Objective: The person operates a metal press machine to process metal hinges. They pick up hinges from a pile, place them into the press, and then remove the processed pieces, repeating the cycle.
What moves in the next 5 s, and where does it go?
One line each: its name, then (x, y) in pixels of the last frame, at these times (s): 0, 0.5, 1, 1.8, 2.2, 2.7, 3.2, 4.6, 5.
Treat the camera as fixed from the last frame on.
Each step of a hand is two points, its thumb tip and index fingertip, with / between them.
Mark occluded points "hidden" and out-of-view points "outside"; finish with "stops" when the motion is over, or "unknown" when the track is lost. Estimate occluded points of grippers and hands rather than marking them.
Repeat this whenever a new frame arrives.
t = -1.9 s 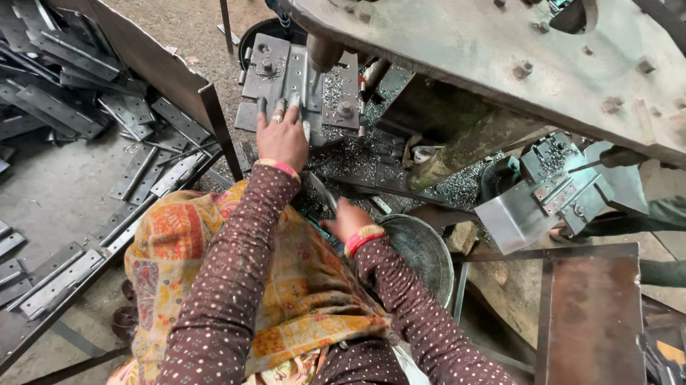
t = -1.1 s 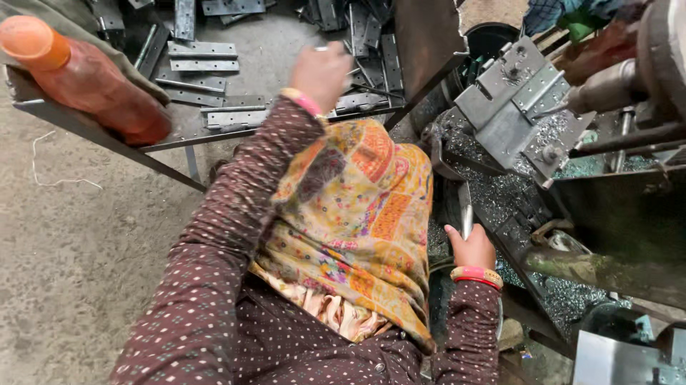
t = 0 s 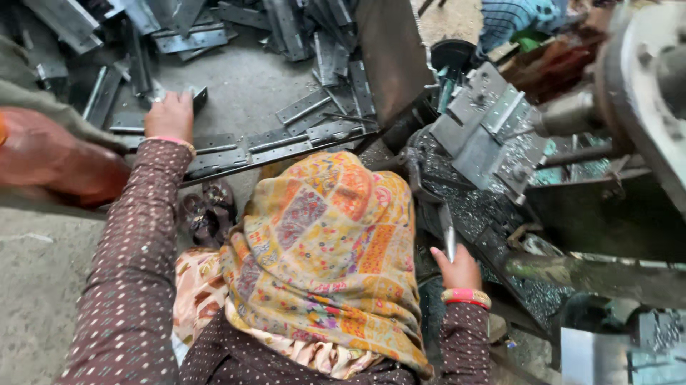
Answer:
metal press lever handle: (447, 229) (440, 229) (445, 226) (443, 224) (426, 227) (436, 225) (440, 222) (464, 230) (453, 221)
steel hinge: (184, 101) (478, 107) (490, 174) (492, 154) (501, 138) (506, 128) (510, 121) (474, 138) (492, 152)
left hand: (182, 109)/(185, 97) (450, 129)/(456, 119) (455, 199)/(455, 185) (453, 174)/(455, 165) (468, 159)/(466, 152) (472, 153)/(469, 151) (475, 144)/(466, 147) (479, 160)/(473, 130) (469, 178)/(467, 165)
right hand: (430, 247)/(445, 256) (427, 248)/(443, 254) (428, 244)/(449, 248) (425, 242)/(447, 248) (410, 252)/(427, 257) (419, 247)/(438, 251) (423, 245)/(441, 250) (475, 236)/(500, 239) (456, 237)/(481, 240)

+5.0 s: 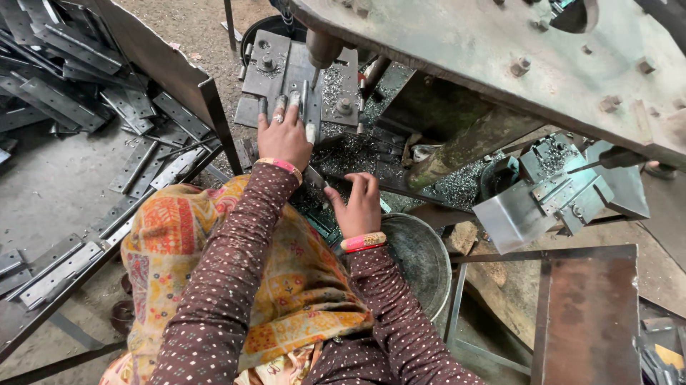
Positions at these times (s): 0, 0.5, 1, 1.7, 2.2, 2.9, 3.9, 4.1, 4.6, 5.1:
metal press lever handle: (317, 180) (323, 188) (320, 190) (324, 188) (328, 185) (318, 176) (328, 174) (327, 173) (333, 165) (360, 172)
steel hinge: (303, 102) (303, 97) (302, 89) (304, 69) (306, 57) stops
left hand: (303, 135)/(297, 124) (293, 132)/(291, 127) (292, 126)/(290, 115) (296, 111)/(296, 112) (296, 168)/(294, 148) (269, 210)/(258, 196) (223, 214)/(202, 199) (200, 214)/(175, 200) outside outside
right hand: (328, 192)/(351, 180) (319, 213)/(342, 198) (320, 222)/(339, 210) (322, 217)/(343, 207) (333, 209)/(350, 200) (327, 190)/(341, 184) (338, 189)/(352, 180) (336, 189)/(351, 185) (345, 183)/(367, 191) (366, 189)/(388, 190)

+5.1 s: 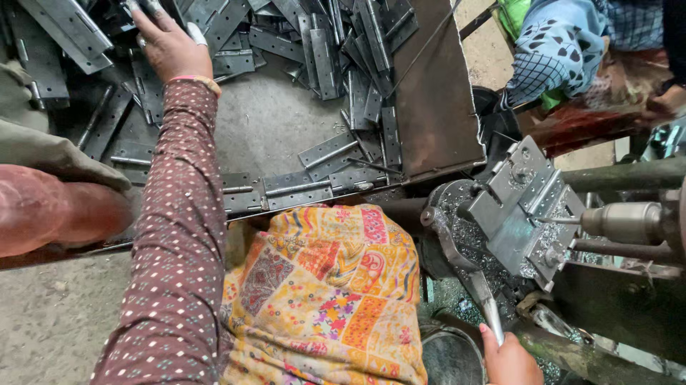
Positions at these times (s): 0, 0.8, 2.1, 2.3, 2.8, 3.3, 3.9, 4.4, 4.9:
metal press lever handle: (486, 303) (480, 294) (485, 304) (483, 304) (466, 299) (464, 294) (463, 292) (461, 290) (465, 302)
steel hinge: hidden (205, 56) (506, 235) (507, 244) (519, 228) (522, 223) (532, 212) (542, 201) (542, 199)
left hand: (185, 31)/(146, 5) (220, 99)/(195, 68) (496, 255)/(485, 222) (486, 278)/(480, 258) (500, 246)/(496, 236) (494, 250)/(490, 238) (503, 234)/(500, 225) (509, 228)/(502, 222) (511, 225)/(501, 222)
right hand: (485, 327)/(498, 341) (477, 314)/(491, 337) (468, 320)/(482, 333) (464, 321)/(478, 333) (449, 321)/(465, 330) (448, 316)/(466, 323) (447, 317)/(468, 321) (441, 318)/(461, 324) (449, 317)/(467, 324)

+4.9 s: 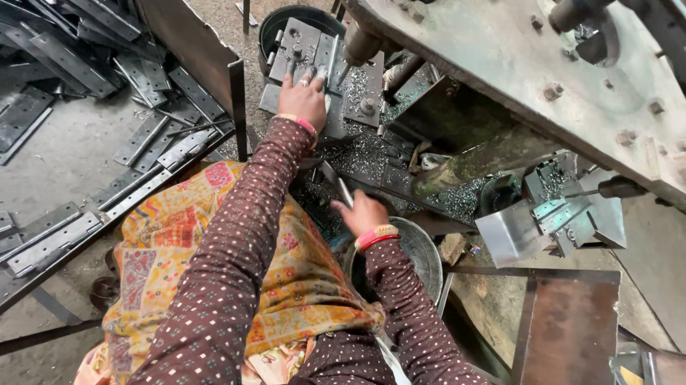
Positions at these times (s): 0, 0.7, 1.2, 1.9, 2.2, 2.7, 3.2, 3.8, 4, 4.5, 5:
metal press lever handle: (339, 185) (343, 188) (343, 185) (337, 185) (332, 201) (331, 202) (331, 197) (334, 200) (334, 188) (336, 181) (335, 178)
steel hinge: (330, 62) (302, 108) (318, 112) (324, 101) (328, 101) (329, 88) (332, 68) (339, 58) stops
steel hinge: hidden hidden hidden hidden hidden hidden hidden hidden hidden (45, 48) (81, 79)
left hand: (323, 100)/(320, 103) (345, 124)/(340, 120) (315, 137)/(312, 124) (315, 124)/(313, 119) (319, 127)/(315, 116) (318, 118)/(315, 111) (325, 109)/(323, 99) (326, 104)/(323, 102) (313, 104)/(312, 101) (102, 73)/(48, 59) (100, 97)/(46, 87)
right hand: (335, 204)/(355, 200) (362, 175)/(381, 167) (356, 177)/(373, 170) (334, 210)/(355, 199) (326, 225)/(341, 222) (329, 220)/(346, 216) (328, 218)/(346, 214) (332, 215)/(348, 214) (330, 212)/(350, 209) (330, 201)/(347, 202) (326, 196)/(340, 200)

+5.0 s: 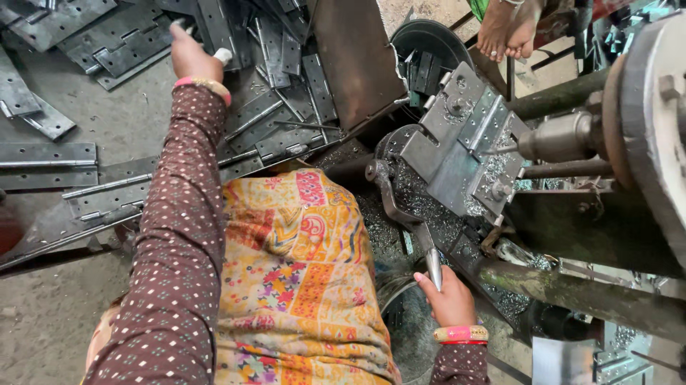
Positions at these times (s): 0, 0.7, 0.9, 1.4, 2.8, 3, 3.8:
metal press lever handle: (429, 252) (466, 263) stops
steel hinge: (214, 34) (227, 113) stops
left hand: (225, 59)/(179, 30) (322, 236)/(314, 207) (355, 272)/(356, 245) (317, 237)/(299, 215) unknown
right hand: (417, 274)/(427, 281) (342, 336)/(350, 315) (276, 366)/(273, 347) (292, 310)/(287, 294) (318, 371)/(330, 356) (303, 382)/(311, 367) (294, 367)/(303, 359)

